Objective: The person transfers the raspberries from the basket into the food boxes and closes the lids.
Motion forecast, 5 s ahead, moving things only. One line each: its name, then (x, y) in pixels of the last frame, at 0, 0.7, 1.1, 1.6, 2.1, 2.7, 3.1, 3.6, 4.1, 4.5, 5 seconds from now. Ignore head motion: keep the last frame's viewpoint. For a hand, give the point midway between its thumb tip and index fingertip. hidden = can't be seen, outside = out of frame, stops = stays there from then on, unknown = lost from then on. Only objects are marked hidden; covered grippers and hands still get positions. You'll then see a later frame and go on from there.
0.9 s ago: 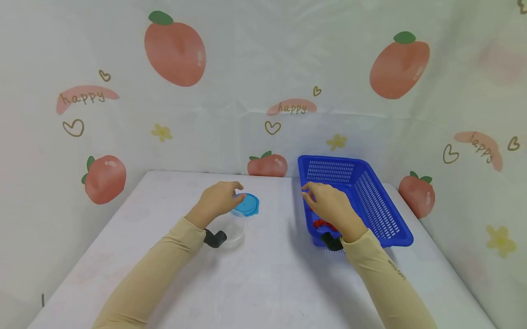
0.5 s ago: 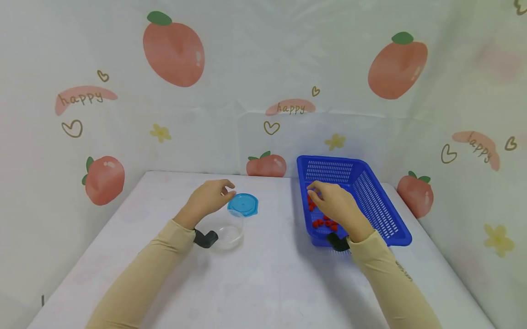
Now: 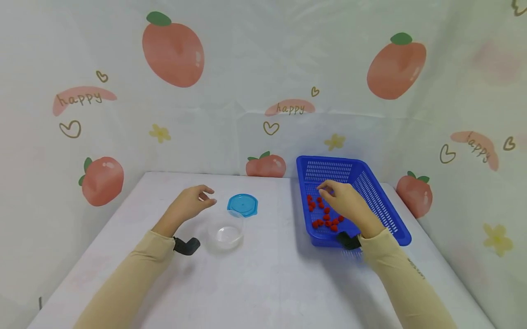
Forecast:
red raspberry: (340, 218) (340, 218) (340, 218) (340, 218) (340, 218) (340, 218) (341, 219) (340, 218) (338, 211) (338, 197) (336, 184)
left hand: (211, 198) (208, 213) (208, 218) (209, 221) stops
right hand: (318, 192) (325, 193) (327, 197) (330, 199) (334, 209) (340, 219) (341, 220) (341, 222) (340, 215) (338, 201) (335, 186)

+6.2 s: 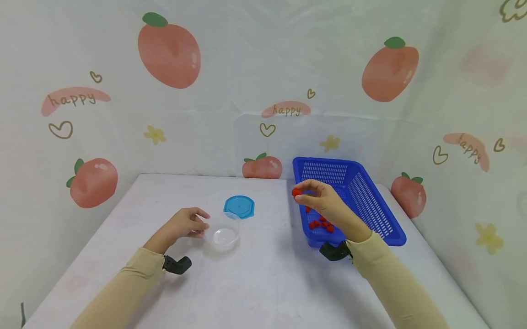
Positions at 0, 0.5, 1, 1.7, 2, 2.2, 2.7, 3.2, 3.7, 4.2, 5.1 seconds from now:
red raspberry: (296, 193) (273, 207) (253, 222) (241, 227) (240, 226) (239, 226) (237, 226) (237, 227) (224, 230) stops
right hand: (293, 196) (269, 209) (249, 225) (237, 230) (236, 228) (235, 229) (233, 228) (233, 229) (233, 229) (233, 229) (248, 215)

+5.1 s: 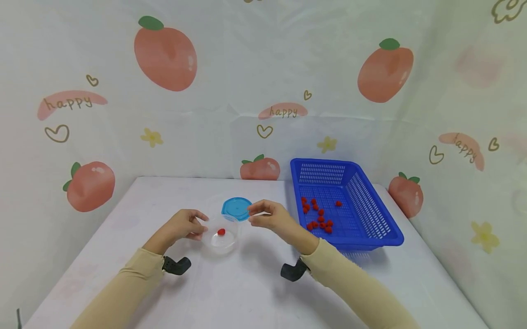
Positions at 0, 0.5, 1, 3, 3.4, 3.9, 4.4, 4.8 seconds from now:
red raspberry: (320, 212) (320, 212) (320, 212) (320, 212) (321, 212) (320, 204) (322, 186) (320, 178)
right hand: (246, 216) (289, 182) (313, 167) (320, 212) (320, 215) (319, 205) (321, 184) (321, 177)

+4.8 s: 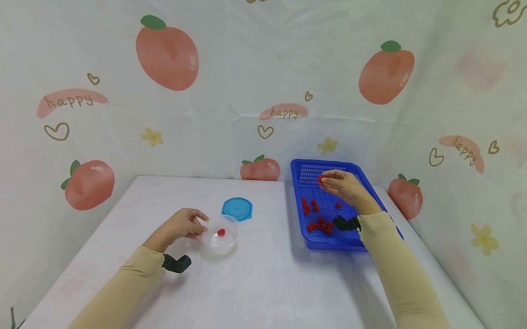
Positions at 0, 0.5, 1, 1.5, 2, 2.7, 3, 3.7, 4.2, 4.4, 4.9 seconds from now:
red raspberry: (320, 179) (305, 177) (284, 184) (256, 204) (241, 219) (236, 226) (235, 227) (234, 227) (213, 239) stops
right hand: (321, 178) (306, 177) (284, 184) (254, 205) (239, 220) (234, 226) (233, 228) (232, 227) (232, 227) (232, 227) (236, 224)

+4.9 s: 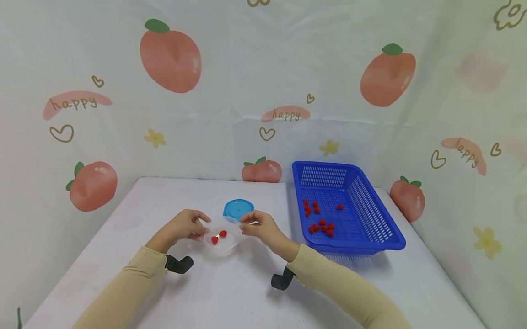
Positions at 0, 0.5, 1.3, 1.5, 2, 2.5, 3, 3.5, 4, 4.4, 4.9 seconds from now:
red raspberry: (322, 222) (322, 222) (322, 222) (322, 222) (322, 222) (322, 222) (322, 222) (322, 221) (320, 213) (319, 198) (324, 185)
right hand: (238, 225) (257, 212) (315, 180) (320, 183) (320, 194) (320, 211) (321, 222) (321, 224) (320, 216) (318, 200) (323, 185)

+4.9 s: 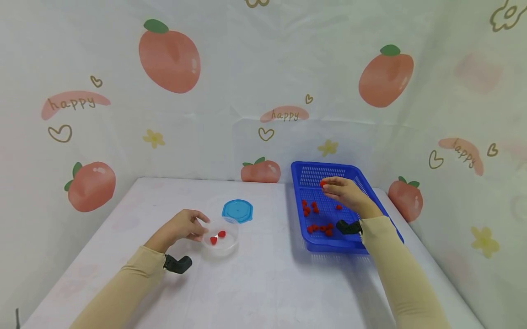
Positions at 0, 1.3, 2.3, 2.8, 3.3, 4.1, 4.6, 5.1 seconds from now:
red raspberry: (323, 185) (279, 196) (239, 227) (235, 230) (235, 230) (234, 231) (225, 240) (225, 240)
right hand: (322, 185) (277, 199) (235, 229) (232, 232) stops

